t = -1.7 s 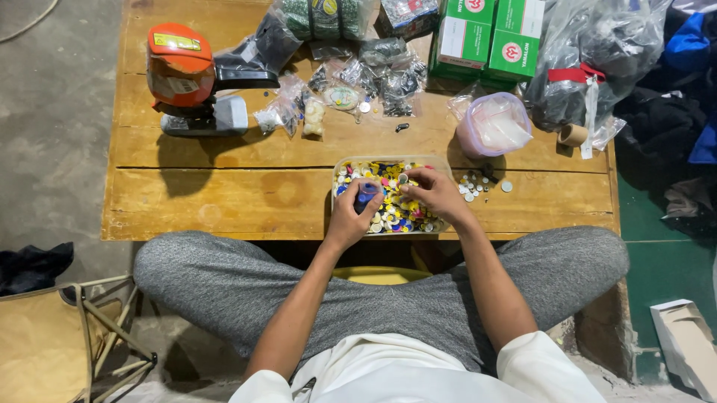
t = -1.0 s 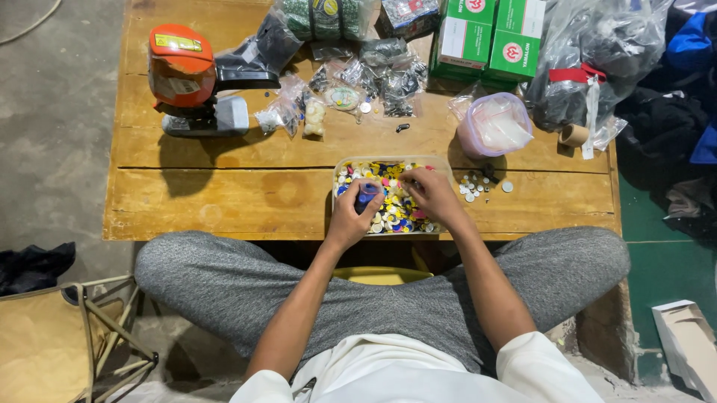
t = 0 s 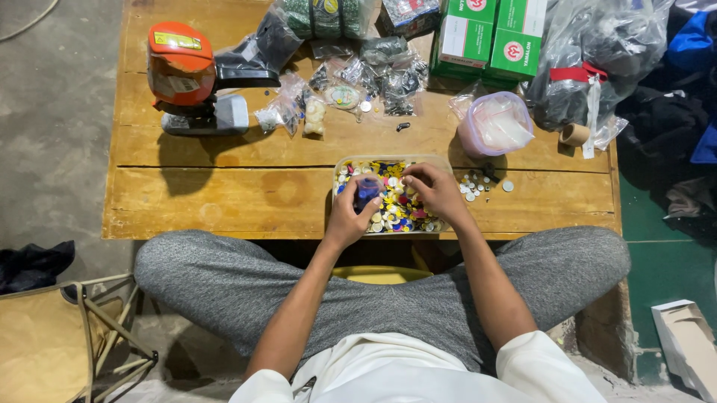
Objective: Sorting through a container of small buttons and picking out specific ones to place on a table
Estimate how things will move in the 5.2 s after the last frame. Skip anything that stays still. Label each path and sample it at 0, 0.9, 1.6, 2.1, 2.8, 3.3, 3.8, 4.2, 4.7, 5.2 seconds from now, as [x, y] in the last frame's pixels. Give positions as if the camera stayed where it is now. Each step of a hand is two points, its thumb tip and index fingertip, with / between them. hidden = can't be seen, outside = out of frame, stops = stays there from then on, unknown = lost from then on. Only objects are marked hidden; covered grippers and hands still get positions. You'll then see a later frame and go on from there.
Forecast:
left hand: [383, 198]/[378, 181] [377, 194]/[374, 181] [372, 187]/[369, 180] [372, 186]/[368, 180] [375, 188]/[375, 182] [378, 189]/[379, 184] stops
right hand: [404, 181]/[400, 173] [412, 182]/[408, 167] [382, 176]/[379, 165] [390, 197]/[387, 189] [404, 195]/[402, 184] [407, 192]/[405, 183] [405, 191]/[404, 182] [402, 192]/[402, 181] [402, 191]/[400, 181] [404, 186]/[402, 176]

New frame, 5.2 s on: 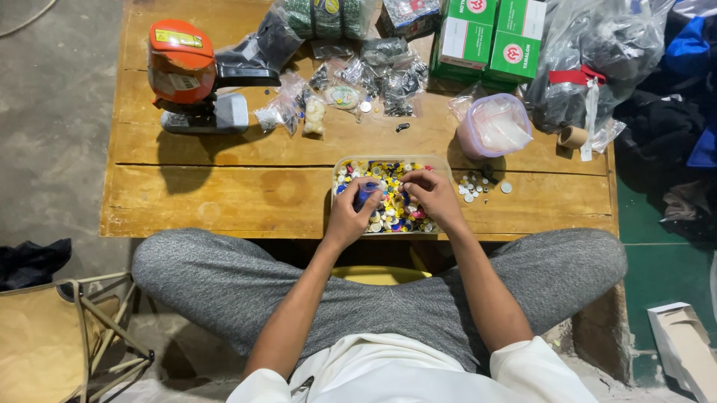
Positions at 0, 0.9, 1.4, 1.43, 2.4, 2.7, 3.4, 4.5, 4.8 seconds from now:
left hand: [379, 193]/[378, 186] [378, 193]/[378, 186] [379, 194]/[378, 186] [379, 194]/[378, 186] [391, 206]/[390, 190] [388, 203]/[383, 183] stops
right hand: [403, 186]/[401, 176] [404, 181]/[405, 172] [411, 175]/[403, 165] [410, 174]/[403, 165] [393, 195]/[387, 189] [405, 187]/[401, 177] [399, 197]/[391, 186] [406, 190]/[395, 178] [407, 188]/[401, 177]

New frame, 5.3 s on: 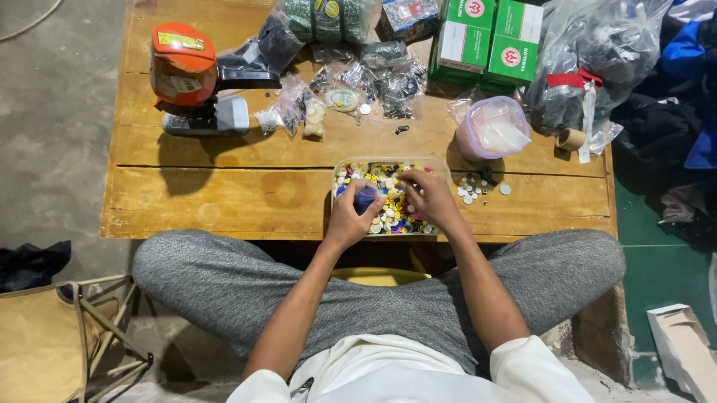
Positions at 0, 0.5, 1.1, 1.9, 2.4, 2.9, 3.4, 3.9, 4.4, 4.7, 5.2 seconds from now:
left hand: [385, 200]/[377, 192] [388, 200]/[377, 195] [388, 200]/[378, 195] [391, 202]/[378, 195] [390, 201]/[378, 192] [377, 195]/[366, 176] [371, 191]/[365, 172] [373, 191]/[366, 173] [383, 193]/[378, 192] stops
right hand: [401, 184]/[396, 177] [400, 188]/[392, 179] [401, 180]/[393, 176] [405, 175]/[405, 165] [410, 174]/[404, 163] [400, 189]/[399, 178] [396, 195]/[393, 185] [409, 187]/[402, 176] [408, 176]/[404, 168] [404, 184]/[402, 171] [403, 192]/[398, 185]

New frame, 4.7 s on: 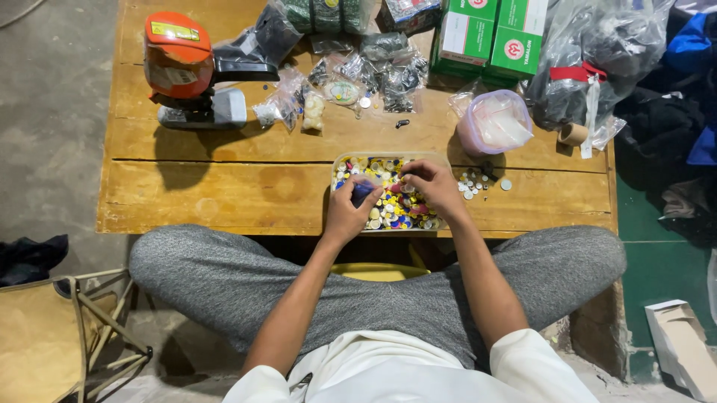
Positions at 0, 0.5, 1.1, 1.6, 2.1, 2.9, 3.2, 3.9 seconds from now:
small clear plastic bag of blue buttons: [364, 190] [364, 191] [372, 195] [376, 199] [367, 193] stops
left hand: [384, 190]/[374, 187] [386, 190]/[375, 189] [393, 199]/[382, 189] [393, 208]/[388, 194] [384, 194]/[380, 189] [390, 198]/[380, 191] [389, 201]/[374, 193] [393, 198]/[387, 190]
right hand: [404, 179]/[401, 166] [402, 188]/[398, 181] [397, 185]/[396, 176] [392, 190]/[388, 185] [393, 199]/[390, 181] [399, 188]/[395, 180] stops

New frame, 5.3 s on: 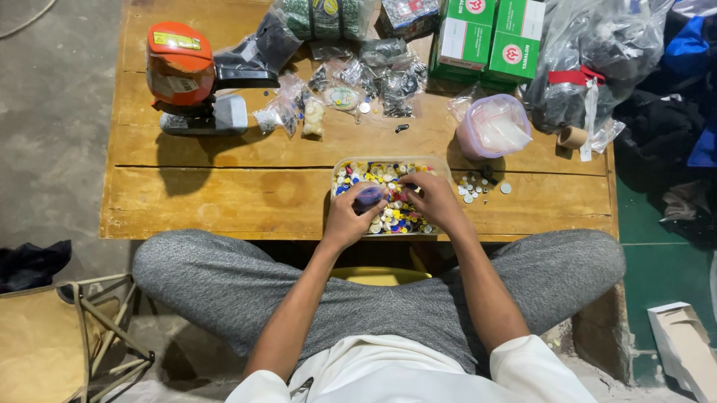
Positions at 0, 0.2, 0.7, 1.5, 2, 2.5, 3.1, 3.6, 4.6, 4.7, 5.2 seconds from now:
right hand: [405, 192]/[399, 182] [407, 190]/[400, 181] [404, 192]/[406, 188] [403, 185]/[401, 175] [394, 206]/[395, 184] [398, 196]/[393, 178] [395, 186]/[395, 171] [407, 169]/[403, 166] [403, 193]/[393, 181] [403, 193]/[398, 184] [391, 201]/[387, 196]

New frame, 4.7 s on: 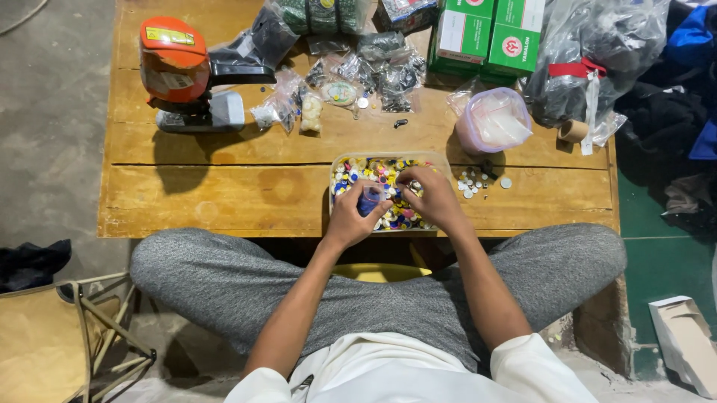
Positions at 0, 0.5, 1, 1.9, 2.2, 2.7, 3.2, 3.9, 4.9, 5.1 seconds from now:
left hand: [393, 204]/[380, 192] [391, 213]/[388, 196] [391, 207]/[383, 186] [387, 196]/[382, 186] [382, 195]/[372, 186] [383, 195]/[379, 182] [382, 193]/[373, 177] [388, 195]/[378, 184] stops
right hand: [400, 189]/[395, 180] [389, 197]/[384, 192] [407, 178]/[399, 173] [407, 179]/[399, 168] [408, 177]/[401, 164] [401, 182]/[396, 174] [407, 178]/[400, 165] [401, 194]/[393, 185] [386, 206]/[387, 190] [393, 195]/[390, 188]

